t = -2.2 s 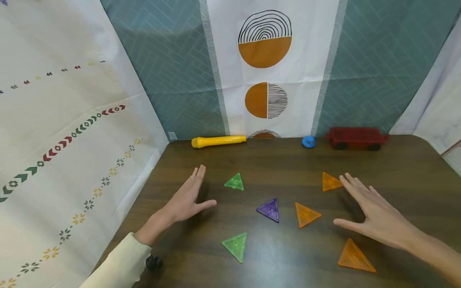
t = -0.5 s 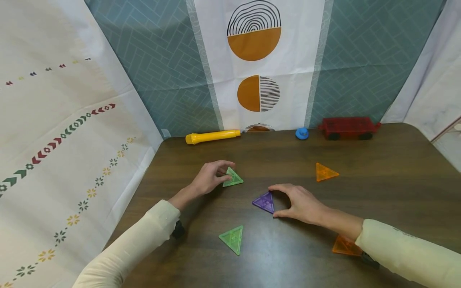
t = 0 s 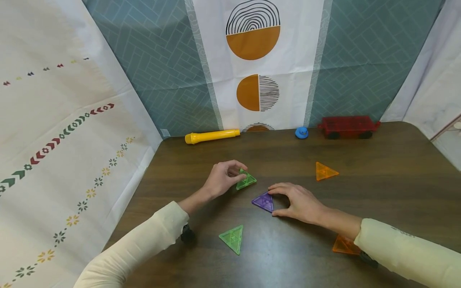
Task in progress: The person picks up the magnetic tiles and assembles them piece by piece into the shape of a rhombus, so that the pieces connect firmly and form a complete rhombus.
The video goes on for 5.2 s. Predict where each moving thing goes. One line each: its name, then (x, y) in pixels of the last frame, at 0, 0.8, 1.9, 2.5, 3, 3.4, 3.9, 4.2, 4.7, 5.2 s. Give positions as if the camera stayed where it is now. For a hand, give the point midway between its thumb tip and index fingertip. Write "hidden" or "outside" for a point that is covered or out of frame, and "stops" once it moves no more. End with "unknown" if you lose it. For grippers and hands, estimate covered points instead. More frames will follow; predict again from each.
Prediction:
green triangular magnetic tile: (246, 181) (260, 190) stops
green triangular magnetic tile: (233, 238) (233, 238) (233, 238) (234, 237) (234, 236) (242, 224) (257, 211) (263, 208) (263, 205) (262, 204)
left hand: (245, 174) (259, 185) (242, 210) (237, 238) (238, 232) (240, 219) (253, 209) (259, 206) (261, 201) (254, 196)

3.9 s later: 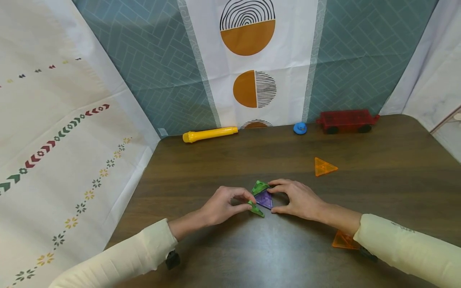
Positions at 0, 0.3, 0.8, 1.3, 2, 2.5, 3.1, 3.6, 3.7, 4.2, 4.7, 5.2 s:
green triangular magnetic tile: (256, 209) (262, 205) (262, 202) (261, 202) stops
left hand: (252, 207) (257, 204) (259, 198) (253, 194) (254, 194) (256, 195) (256, 195) (256, 195) (256, 195) (256, 195) (256, 195) (253, 178)
right hand: (267, 202) (267, 202) (267, 202) (267, 202) (259, 200) (261, 198) (261, 195) (261, 197) (261, 198) (263, 199) (273, 195) (296, 178)

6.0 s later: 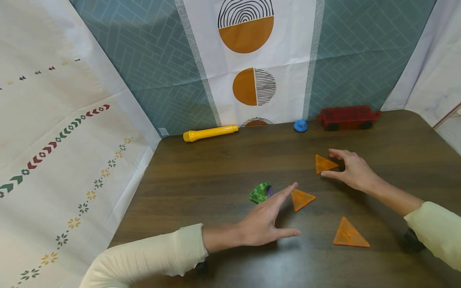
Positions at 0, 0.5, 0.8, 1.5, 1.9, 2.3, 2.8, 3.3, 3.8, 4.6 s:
orange triangular magnetic tile: (324, 164) (324, 164) (323, 162) (320, 163) (316, 165) (311, 174) (302, 187) stops
left hand: (297, 207) (302, 218) (301, 221) unknown
right hand: (324, 162) (318, 163) (317, 164) (320, 161) (319, 164) (312, 174) (305, 186) (303, 186) (313, 198) (341, 231)

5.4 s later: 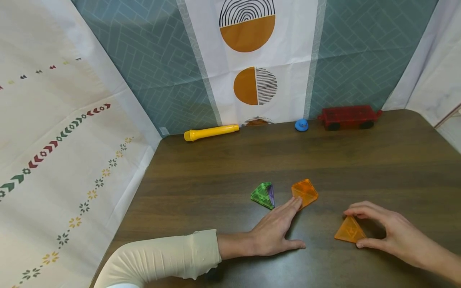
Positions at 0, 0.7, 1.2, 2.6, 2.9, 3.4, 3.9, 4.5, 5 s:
orange triangular magnetic tile: (349, 231) (342, 225) (328, 214) (310, 202) stops
right hand: (347, 231) (342, 220) (331, 214) (317, 184) (319, 181) (321, 192) (313, 189) (304, 189) (302, 195)

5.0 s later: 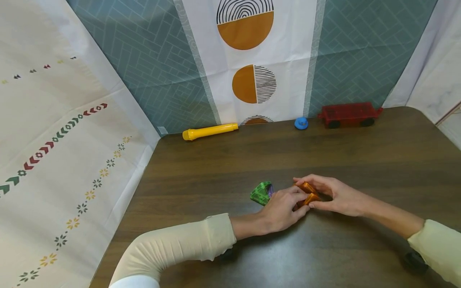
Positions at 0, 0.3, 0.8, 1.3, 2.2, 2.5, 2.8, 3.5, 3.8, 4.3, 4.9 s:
orange triangular magnetic tile: (306, 187) (307, 187) (308, 189) (303, 188) (303, 188) (303, 187) (302, 188) (302, 187) (302, 187) (301, 187) (296, 187)
orange triangular magnetic tile: (310, 198) (310, 196) (309, 195) (307, 197) (306, 197) (306, 198) (306, 197) (306, 197) (306, 197) (305, 198) (300, 196)
left hand: (310, 205) (308, 206) (306, 206) (294, 210) (295, 214) (296, 215) (295, 212) (263, 189) (263, 191) (263, 192) (268, 192)

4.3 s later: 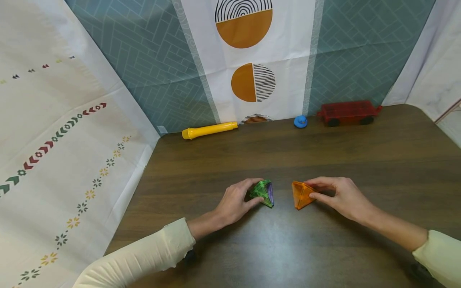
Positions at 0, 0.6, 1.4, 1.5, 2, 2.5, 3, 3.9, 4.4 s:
green triangular magnetic tile: (263, 185) (268, 185) (272, 185) stops
green triangular magnetic tile: (262, 193) (268, 193) (271, 193) stops
purple triangular magnetic tile: (270, 193) (275, 193) (279, 193) stops
orange triangular magnetic tile: (297, 198) (292, 197) (289, 196) (289, 196) (287, 196) (287, 196) (287, 196) hidden hidden
orange triangular magnetic tile: (300, 186) (296, 185) (293, 185) stops
orange triangular magnetic tile: (304, 196) (299, 195) (296, 195) (296, 195) (294, 196) stops
left hand: (262, 191) (267, 191) (271, 190) stops
right hand: (306, 192) (300, 191) (298, 190) (297, 190) (296, 190) (296, 191) (294, 190) stops

